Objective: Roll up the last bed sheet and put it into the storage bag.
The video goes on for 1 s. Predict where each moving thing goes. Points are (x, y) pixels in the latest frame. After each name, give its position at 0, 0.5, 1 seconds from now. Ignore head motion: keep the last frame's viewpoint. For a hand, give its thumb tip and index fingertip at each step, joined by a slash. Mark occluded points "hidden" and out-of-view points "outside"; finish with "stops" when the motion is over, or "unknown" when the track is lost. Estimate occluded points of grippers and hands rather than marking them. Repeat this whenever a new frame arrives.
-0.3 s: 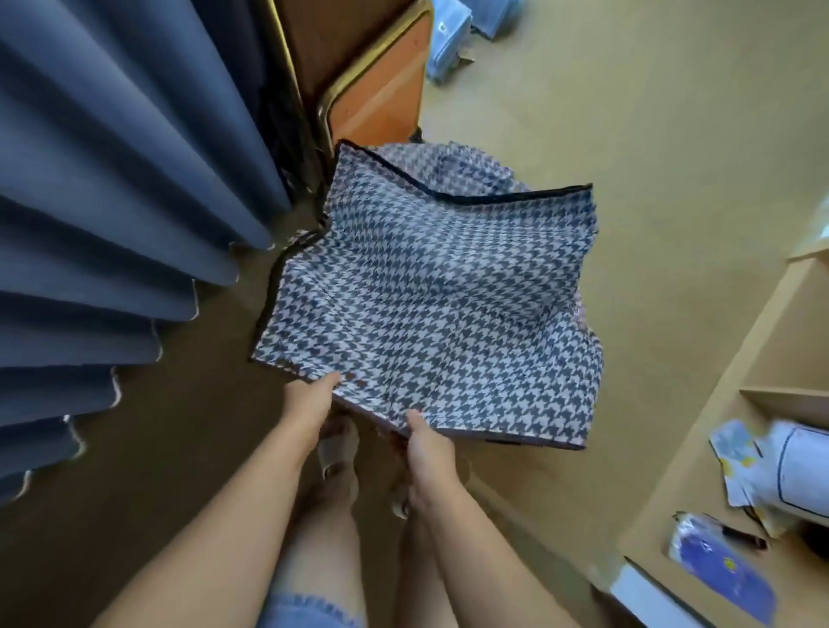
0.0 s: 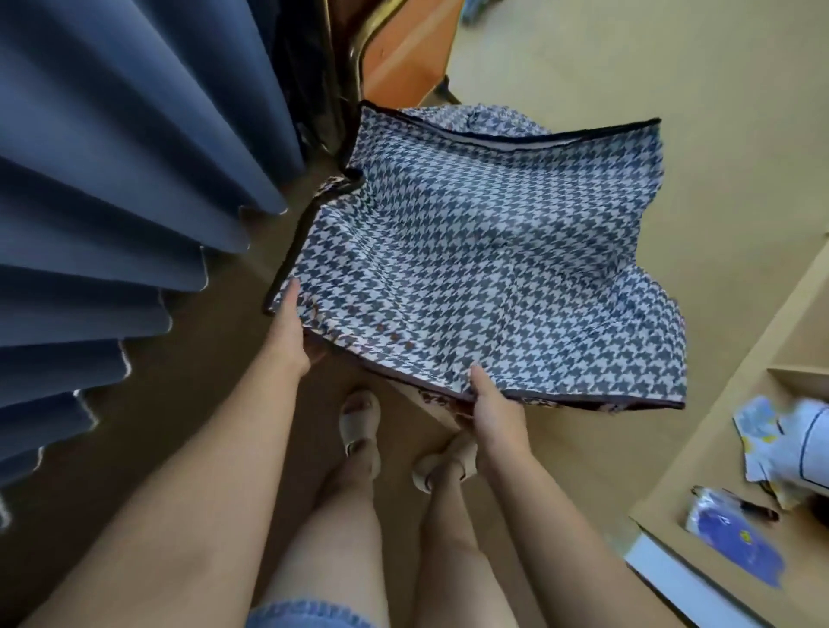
houndstooth storage bag: (486, 265) (491, 191) (465, 207)
left hand: (305, 274)/(324, 296) (305, 100)/(310, 126) (309, 159)/(311, 176)
right hand: (462, 352)/(460, 389) (427, 259)/(421, 299) (373, 237)/(375, 270)

